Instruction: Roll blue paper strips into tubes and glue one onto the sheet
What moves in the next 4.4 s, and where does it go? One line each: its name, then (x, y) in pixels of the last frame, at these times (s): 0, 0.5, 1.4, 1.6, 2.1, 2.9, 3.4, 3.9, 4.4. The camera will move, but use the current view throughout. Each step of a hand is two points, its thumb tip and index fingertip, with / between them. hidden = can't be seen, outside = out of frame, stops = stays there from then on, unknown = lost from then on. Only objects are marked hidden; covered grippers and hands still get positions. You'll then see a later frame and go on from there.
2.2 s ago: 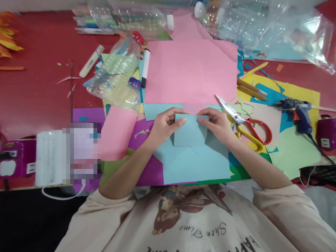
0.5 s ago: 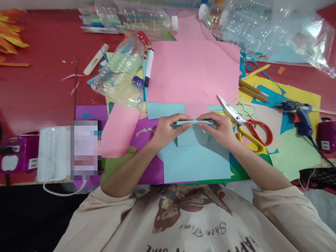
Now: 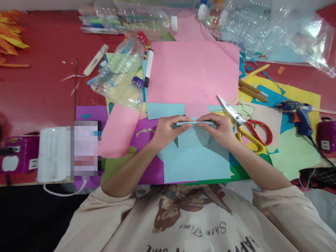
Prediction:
left hand: (193, 124)/(193, 122) (190, 122)/(189, 119) (192, 126)/(192, 121) (192, 124)/(191, 121) (190, 121)/(190, 120) (193, 125)/(193, 125) (188, 120)/(188, 118) (190, 121)/(190, 118) (183, 117)/(187, 114)
right hand: (197, 124)/(196, 124) (200, 121)/(198, 121) (198, 123)/(196, 124) (197, 124)/(195, 123) (200, 121)/(198, 120) (196, 125)/(196, 126) (203, 117)/(204, 119) (202, 119)/(200, 118) (204, 116)/(204, 116)

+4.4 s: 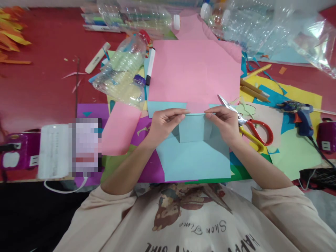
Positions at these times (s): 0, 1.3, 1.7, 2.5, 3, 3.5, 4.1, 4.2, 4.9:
small light blue paper piece: (193, 127) (193, 132) (192, 132) (192, 130) (195, 135) (193, 131) (194, 135) (193, 134) (193, 131)
left hand: (184, 116)/(188, 113) (190, 128)/(199, 127) (192, 128)/(200, 128) (189, 119)/(192, 116) (195, 121)/(197, 118) (191, 120)/(194, 117) (192, 122)/(195, 118) stops
right hand: (205, 114)/(205, 115) (199, 123)/(197, 124) (201, 123)/(199, 127) (214, 107)/(209, 103) (200, 121)/(198, 121) (200, 120)/(195, 116) (201, 121)/(201, 121) (201, 121)/(201, 121) (198, 121)/(197, 121)

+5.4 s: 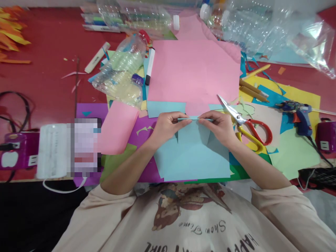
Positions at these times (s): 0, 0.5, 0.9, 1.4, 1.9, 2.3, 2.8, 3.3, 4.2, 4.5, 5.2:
left hand: (195, 121)/(190, 122) (192, 118)/(188, 118) (192, 119)/(191, 117) (191, 119)/(192, 117) (192, 119)/(194, 117) (191, 115)/(193, 117) (191, 117)/(193, 115) (191, 120)/(193, 117) (194, 121)/(194, 121) (194, 121)/(193, 121) (193, 120)/(192, 120)

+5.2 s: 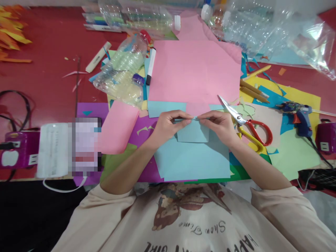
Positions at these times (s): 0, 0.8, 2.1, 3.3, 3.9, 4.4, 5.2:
small light blue paper piece: (193, 130) (195, 132) (199, 124) (205, 126) (205, 129) (206, 128) (205, 123)
left hand: (193, 121)/(193, 120) (192, 119)/(193, 119) (195, 124)/(194, 120) (201, 148)/(202, 119) (199, 149)/(201, 109) (199, 148)/(201, 109) (201, 141)/(203, 110)
right hand: (200, 121)/(198, 120) (199, 120)/(197, 120) (201, 117)/(205, 123) (196, 121)/(200, 123) (196, 124)/(196, 123) (196, 123)/(196, 123) (192, 125)/(207, 127)

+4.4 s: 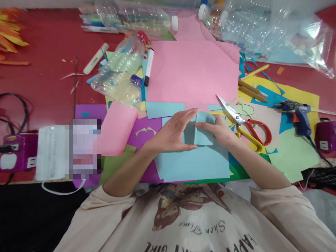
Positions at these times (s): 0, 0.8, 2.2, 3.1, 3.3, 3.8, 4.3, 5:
small light blue paper piece: (204, 129) (204, 123) (202, 124) (199, 124) (199, 124) (199, 124) stops
left hand: (198, 149)/(199, 110) (200, 141)/(201, 110) (200, 143)/(201, 110) (199, 143)/(194, 106) (198, 144)/(195, 107) (199, 142)/(198, 109) (199, 149)/(196, 107) (198, 151)/(196, 107)
right hand: (194, 124)/(194, 123) (190, 125)/(206, 128) (190, 128)/(208, 131) (193, 123)/(197, 134) (195, 119)/(205, 134) (191, 127)/(204, 133) (194, 127)/(191, 135) (196, 121)/(205, 135)

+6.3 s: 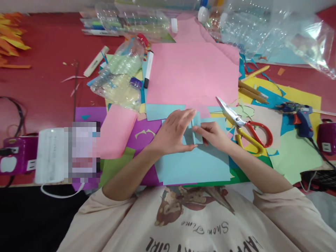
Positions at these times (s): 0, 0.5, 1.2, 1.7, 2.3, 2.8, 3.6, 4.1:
small light blue paper piece: (197, 128) (196, 127) (195, 126) (197, 128) (195, 127) (195, 127) (193, 125) (187, 123)
left hand: (198, 146)/(196, 112) (198, 147)/(191, 108) (197, 129)/(190, 125) (198, 154)/(194, 107) (198, 148)/(193, 111) (198, 148)/(193, 111) (196, 129)/(188, 128) (190, 124)/(186, 125)
right hand: (192, 127)/(206, 139) (191, 132)/(207, 137) (191, 131)/(202, 140) (193, 134)/(204, 142) (192, 129)/(205, 142) (190, 131)/(206, 139) (189, 135)/(202, 142) (286, 119)/(284, 118)

